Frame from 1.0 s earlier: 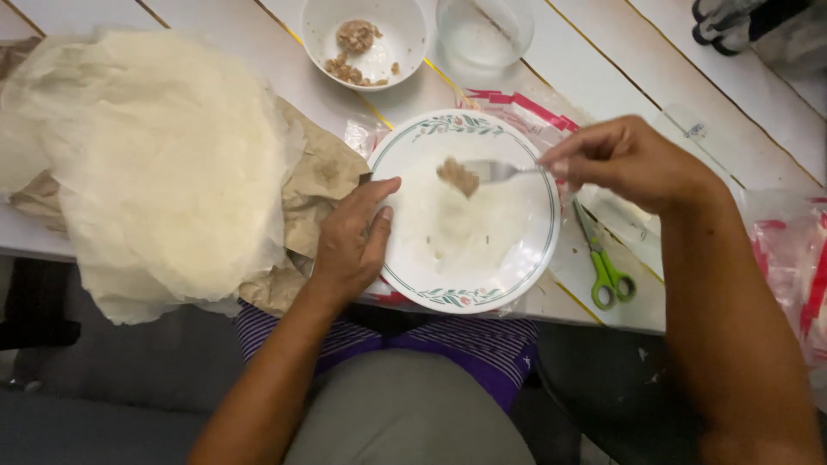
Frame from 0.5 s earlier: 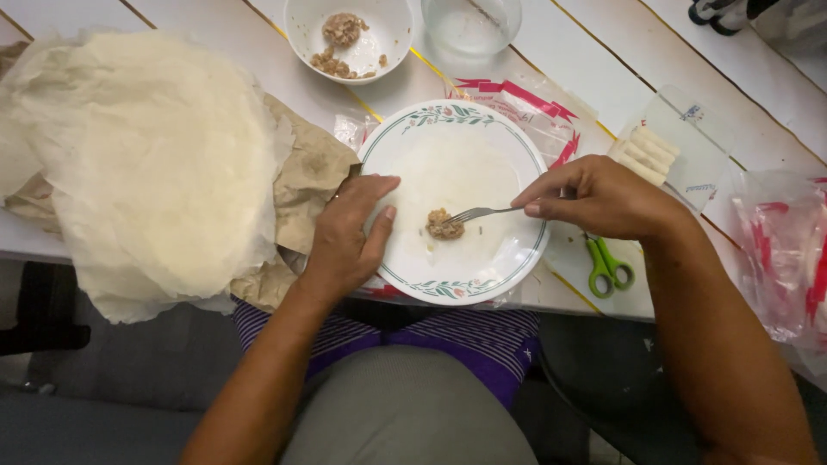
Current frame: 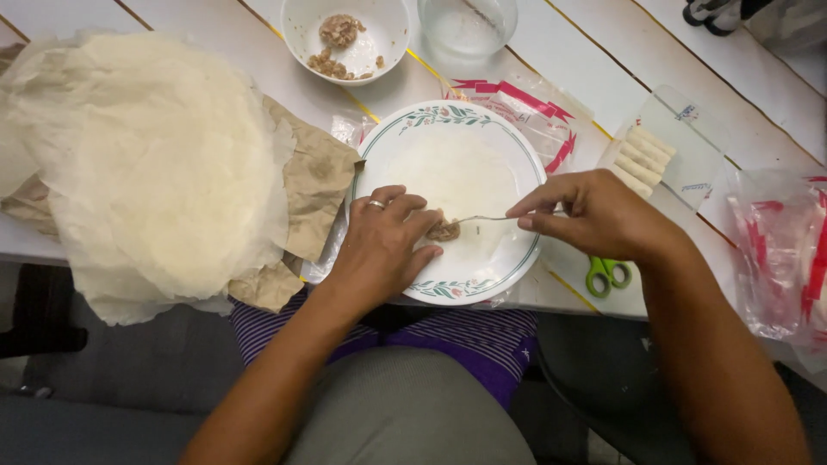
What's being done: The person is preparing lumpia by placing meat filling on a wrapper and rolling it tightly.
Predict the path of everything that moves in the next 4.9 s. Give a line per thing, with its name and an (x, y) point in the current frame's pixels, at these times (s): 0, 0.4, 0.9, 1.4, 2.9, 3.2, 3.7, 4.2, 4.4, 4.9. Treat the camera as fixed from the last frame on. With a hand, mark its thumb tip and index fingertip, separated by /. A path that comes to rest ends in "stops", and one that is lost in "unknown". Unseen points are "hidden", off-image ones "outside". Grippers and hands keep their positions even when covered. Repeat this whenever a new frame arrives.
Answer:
metal fork: (486, 217) (497, 220) (510, 204) (415, 49) (393, 59) stops
left hand: (434, 249)/(435, 220) (435, 236)/(435, 223) (435, 244)/(434, 219) (436, 246)/(434, 218) (422, 245)/(427, 221) (419, 248)/(427, 223) (414, 247)/(422, 223) stops
right hand: (518, 222)/(507, 210) (543, 237)/(529, 222) (557, 217)/(538, 205) (449, 79)/(433, 63) (444, 240)/(436, 218) (440, 242)/(439, 220) (431, 232)/(434, 220) stops

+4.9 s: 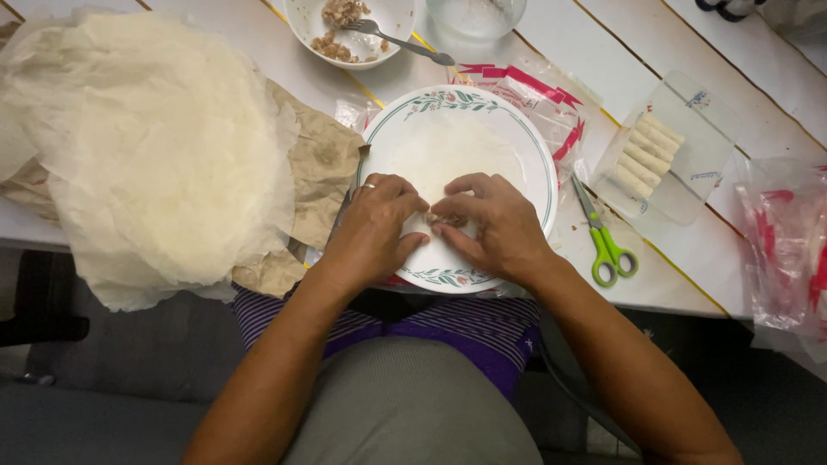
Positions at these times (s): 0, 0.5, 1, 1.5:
left hand: (416, 236)/(425, 213) (420, 237)/(426, 217) (425, 228)/(428, 221) (433, 223)/(430, 215)

